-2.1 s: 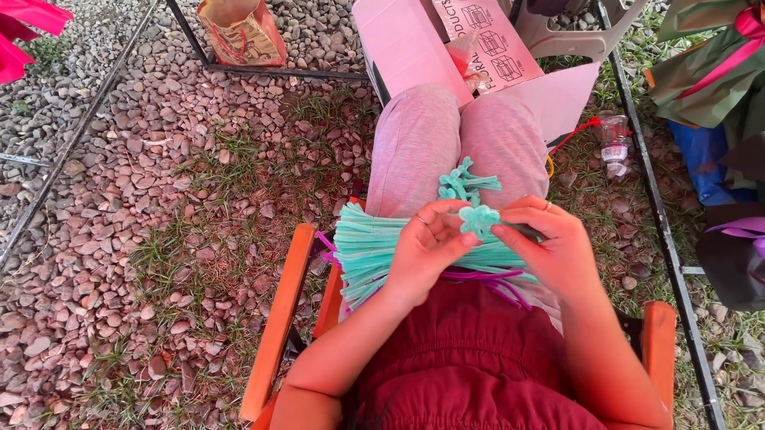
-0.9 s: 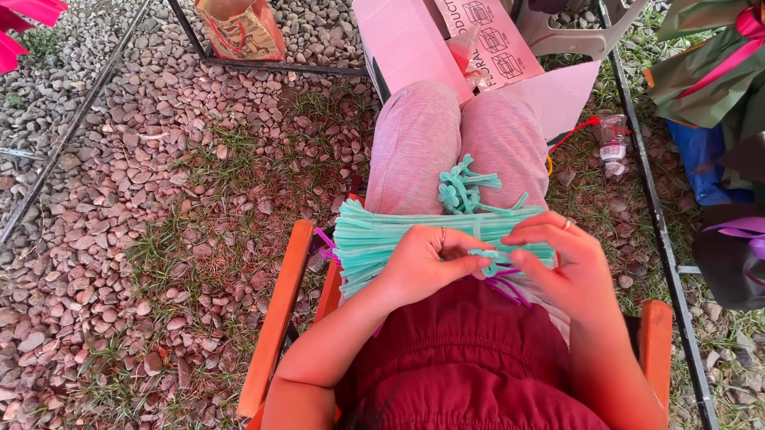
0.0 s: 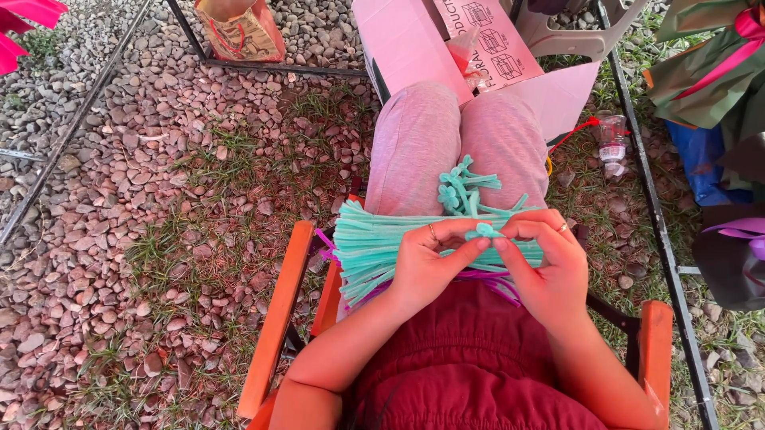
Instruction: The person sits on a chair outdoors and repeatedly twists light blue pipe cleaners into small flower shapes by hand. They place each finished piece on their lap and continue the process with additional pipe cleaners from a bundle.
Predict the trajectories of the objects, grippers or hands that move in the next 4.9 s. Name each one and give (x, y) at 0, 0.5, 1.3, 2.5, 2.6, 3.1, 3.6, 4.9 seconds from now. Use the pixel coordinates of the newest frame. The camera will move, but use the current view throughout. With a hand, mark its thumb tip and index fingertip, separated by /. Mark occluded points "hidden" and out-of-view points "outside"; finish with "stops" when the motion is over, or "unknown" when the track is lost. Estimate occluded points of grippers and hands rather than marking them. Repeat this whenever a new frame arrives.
light blue pipe cleaner flower: (484, 233) (490, 234) (484, 233) (470, 233) (469, 233) (472, 250) (477, 246) (471, 268)
left hand: (486, 243)/(486, 223) (488, 238)/(486, 231) (484, 239)/(484, 226) (477, 248)/(471, 219) (476, 248)/(466, 217) (469, 264)/(472, 219) (469, 260)/(479, 234) (464, 267)/(469, 265)
right hand: (499, 234)/(503, 237) (503, 230)/(504, 236) (498, 235)/(501, 229) (482, 234)/(488, 233) (483, 231)/(489, 232) (483, 246)/(482, 238) (487, 249)/(491, 249) (466, 271)/(462, 255)

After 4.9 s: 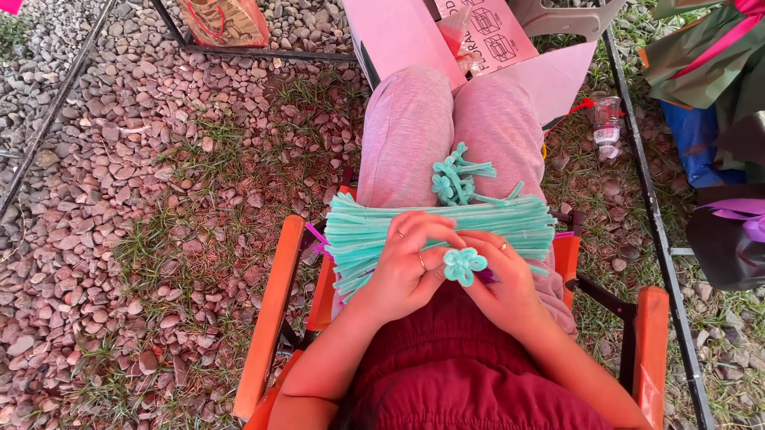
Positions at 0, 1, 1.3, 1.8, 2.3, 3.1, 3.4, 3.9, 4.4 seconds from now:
light blue pipe cleaner flower: (464, 264) (478, 158) (460, 139) stops
light blue pipe cleaner: hidden hidden hidden hidden hidden hidden (488, 231) (498, 229) (513, 239)
left hand: (457, 261)/(462, 258) (397, 211)/(384, 183) (412, 224)/(409, 198) (417, 229)/(417, 210) (435, 267)/(429, 259) (417, 230)/(412, 214) (480, 238)/(481, 229) (482, 232)/(487, 226) (497, 240)/(500, 238)
right hand: (459, 262)/(454, 247) (498, 169)/(509, 170) (482, 171)/(492, 166) (499, 219)/(496, 215) (511, 226)/(506, 222) (518, 208)/(514, 204) (508, 231)/(503, 231) (509, 229)/(506, 235) (522, 242)/(523, 244)

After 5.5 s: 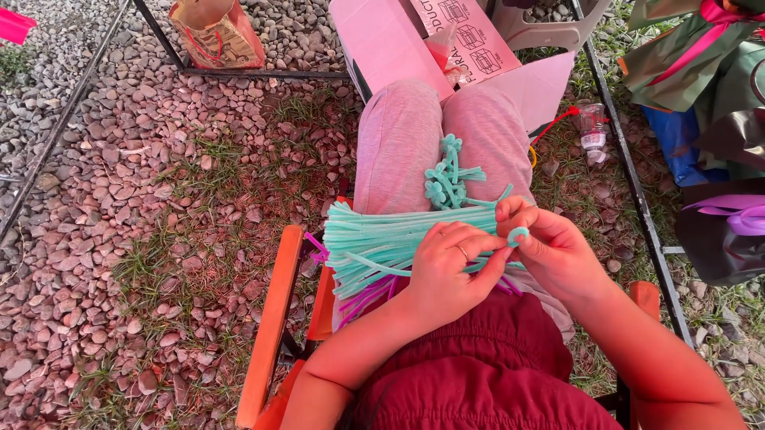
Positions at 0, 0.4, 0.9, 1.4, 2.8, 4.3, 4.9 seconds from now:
light blue pipe cleaner: (516, 236) (523, 255) (506, 229) (507, 228) (446, 153) (432, 156) (417, 188)
left hand: (507, 247)/(506, 244) (510, 271)/(510, 264) (491, 235)/(485, 242) (491, 233)/(494, 238) (457, 163)/(443, 163) (440, 163)/(437, 160) (430, 200)/(419, 193)
right hand: (516, 234)/(517, 241) (520, 254)/(524, 260) (516, 232)/(515, 238) (500, 232)/(510, 235) (460, 174)/(455, 178) (447, 160)/(441, 164) (445, 211)/(432, 198)

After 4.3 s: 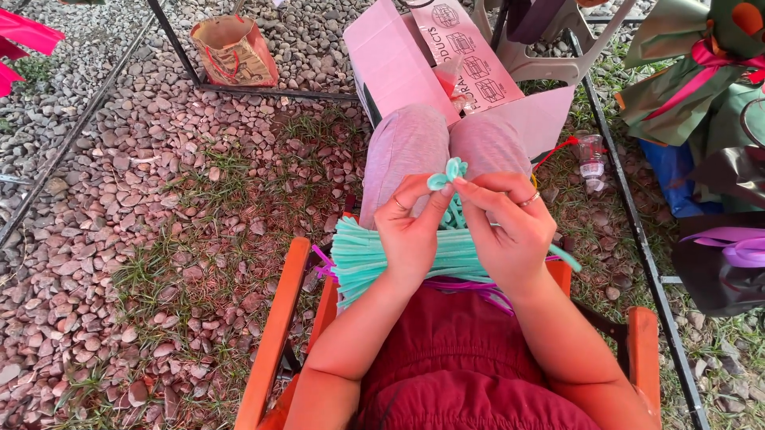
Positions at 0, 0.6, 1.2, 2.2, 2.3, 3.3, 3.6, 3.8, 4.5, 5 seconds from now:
light blue pipe cleaner: (447, 177) (431, 206) (439, 233) (477, 266) (480, 268) (482, 258) (482, 275) (482, 275) (479, 273) (481, 264)
left hand: (454, 184)/(451, 180) (443, 219)/(432, 211) (454, 245)/(439, 243) (468, 255)/(471, 270) (467, 259)/(473, 265) (478, 271)/(477, 262) (479, 283)/(478, 280) (485, 289)/(480, 280) (473, 280)/(470, 281) (471, 274)/(472, 278)
right hand: (462, 180)/(456, 185) (459, 229)/(446, 216) (450, 226)/(460, 238) (482, 256)/(490, 256) (491, 259)/(494, 260) (497, 255)/(500, 250) (509, 268)/(506, 270) (510, 268)/(502, 272) (497, 260)/(503, 263) (501, 256)/(499, 258)

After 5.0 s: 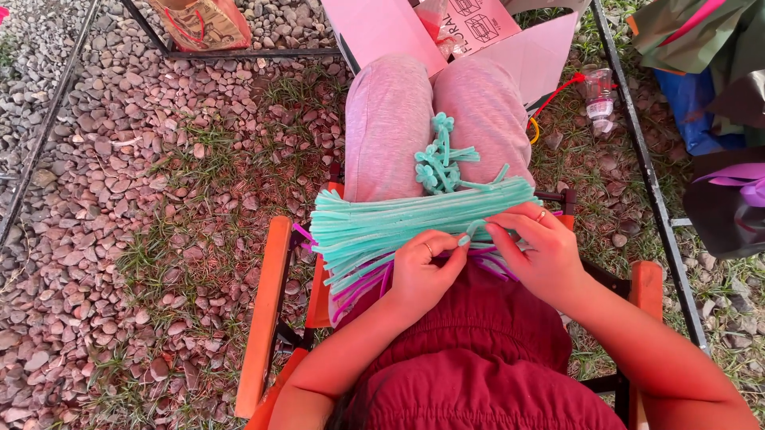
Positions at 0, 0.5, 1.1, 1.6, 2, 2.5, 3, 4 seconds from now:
light blue pipe cleaner: (470, 234) (464, 232) (457, 228) (478, 253) (494, 254) (500, 254) (494, 241) (508, 194)
left hand: (461, 245)/(462, 248) (459, 240)/(459, 243) (462, 240)/(459, 234) (480, 262)/(476, 260) (497, 267)/(491, 268) (503, 246)/(495, 249) (493, 249)/(486, 245) (505, 203)/(502, 199)
right hand: (491, 224)/(489, 227) (481, 237)/(477, 242) (476, 242)/(471, 236) (495, 246)/(491, 250) (504, 249)/(512, 259) (512, 242)/(518, 243) (528, 224)/(523, 210) (523, 216)/(522, 206)

